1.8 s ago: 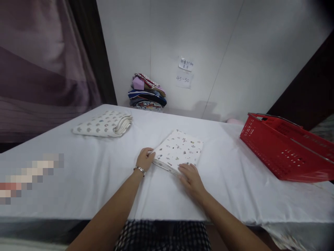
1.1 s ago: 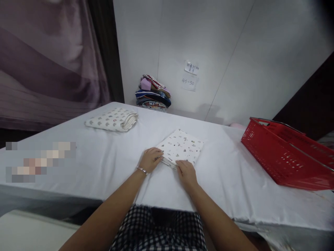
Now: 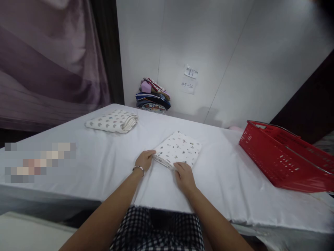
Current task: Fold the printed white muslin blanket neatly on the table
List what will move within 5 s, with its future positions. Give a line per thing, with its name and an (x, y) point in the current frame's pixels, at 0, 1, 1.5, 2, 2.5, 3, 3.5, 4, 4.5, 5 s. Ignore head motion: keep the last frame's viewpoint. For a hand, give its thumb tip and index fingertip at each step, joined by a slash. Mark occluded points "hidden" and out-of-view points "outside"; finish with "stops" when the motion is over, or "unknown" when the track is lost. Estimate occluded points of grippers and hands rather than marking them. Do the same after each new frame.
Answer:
white muslin blanket with small multicolored prints: (177, 151) (177, 152) (181, 157) (185, 158) (187, 157) (184, 157) (184, 157) (182, 159) stops
left hand: (150, 156)/(156, 153) (155, 152)/(154, 154) (160, 161)/(158, 162) (167, 170)/(166, 167) (177, 154)/(177, 148) (178, 149)/(176, 144) (175, 145)/(174, 140) (175, 144)/(174, 140) (180, 144)/(175, 139) (180, 144)/(174, 138)

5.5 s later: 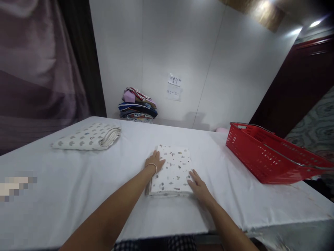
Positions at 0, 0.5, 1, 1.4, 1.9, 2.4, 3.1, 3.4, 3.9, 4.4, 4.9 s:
white muslin blanket with small multicolored prints: (172, 169) (174, 170) (180, 167) stops
left hand: (164, 160)/(159, 152) (159, 172)/(154, 165) (167, 179)/(162, 173) (170, 195)/(168, 196) (172, 195)/(169, 196) (172, 196)/(169, 195) (176, 193)/(175, 195) (176, 192)/(174, 194) (177, 192)/(173, 195) (170, 191)/(169, 193) unknown
right hand: (189, 180)/(190, 172) (192, 178)/(195, 171) (191, 182)/(188, 175) (180, 200)/(173, 193) (177, 195)/(174, 194) (177, 201)/(172, 196) (179, 195)/(175, 194) (179, 194)/(176, 194) (176, 204)/(174, 192) (180, 190)/(179, 182) (181, 187)/(180, 181)

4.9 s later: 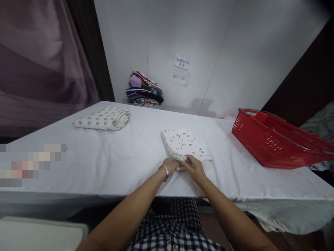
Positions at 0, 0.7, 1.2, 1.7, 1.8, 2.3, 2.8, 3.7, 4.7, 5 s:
right hand: (184, 162)/(183, 157) (183, 163)/(180, 157) (181, 166)/(177, 161) (179, 173)/(173, 165) (179, 175)/(173, 165) (181, 177)/(174, 165) (186, 176)/(179, 162) (208, 148)/(209, 141) (196, 173)/(195, 163) (197, 172)/(195, 164)

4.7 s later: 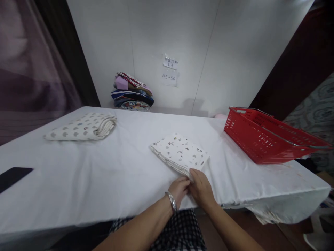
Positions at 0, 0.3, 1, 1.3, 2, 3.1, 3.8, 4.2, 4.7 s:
white muslin blanket with small multicolored prints: (181, 154) (181, 153) (184, 150) (183, 150) (181, 145) (162, 140) (163, 142) stops
left hand: (193, 182)/(192, 179) (190, 183)/(190, 182) (158, 154)/(167, 146) (160, 155)/(167, 144) (157, 145)/(164, 136) (140, 155)/(147, 149) (154, 153)/(156, 151) (158, 152)/(160, 152) (158, 154)/(159, 153)
right hand: (192, 181)/(190, 170) (192, 180)/(190, 171) (200, 173)/(196, 164) (201, 169)/(197, 160) (207, 159)/(205, 151) (186, 152)/(181, 148) (183, 154)/(180, 149) (180, 150)/(178, 152) (181, 154)/(178, 154)

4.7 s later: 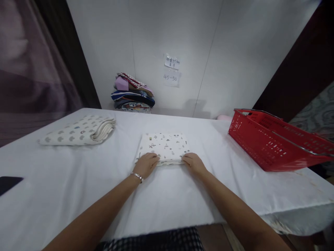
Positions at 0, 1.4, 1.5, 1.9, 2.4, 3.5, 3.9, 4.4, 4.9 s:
left hand: (158, 161)/(160, 160) (171, 169)/(174, 157) (171, 169)/(174, 157) (165, 171)/(167, 161) (146, 155)/(145, 160) (157, 150)/(154, 144) (155, 145)/(150, 139) (155, 145)/(150, 140) (155, 140)/(149, 135)
right hand: (183, 161)/(180, 160) (178, 157)/(175, 154) (173, 154)/(171, 148) (170, 157)/(172, 150) (170, 157)/(171, 150) (172, 144)/(177, 138) (172, 143)/(176, 138) (171, 140)/(176, 135) (171, 140)/(176, 135)

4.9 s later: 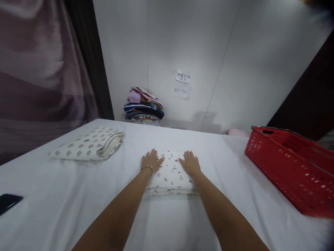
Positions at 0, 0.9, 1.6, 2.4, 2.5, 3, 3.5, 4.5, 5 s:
white muslin blanket with small multicolored prints: (171, 171) (171, 170) (172, 171) (172, 170) (172, 170) (173, 170) (180, 170) (166, 199) (166, 202)
left hand: (163, 157)/(157, 151) (159, 174)/(157, 165) (164, 192)/(167, 181) (155, 190)/(169, 179) (156, 189)/(169, 179) (154, 187)/(169, 175) (151, 172)/(167, 159) (151, 170)/(157, 165) (152, 172)/(154, 171)
right hand: (180, 159)/(186, 152) (186, 173)/(189, 164) (189, 192)/(185, 183) (197, 191)/(188, 182) (197, 190)/(188, 181) (198, 187)/(189, 179) (212, 175)/(198, 164) (187, 168)/(185, 163) (187, 170)/(185, 170)

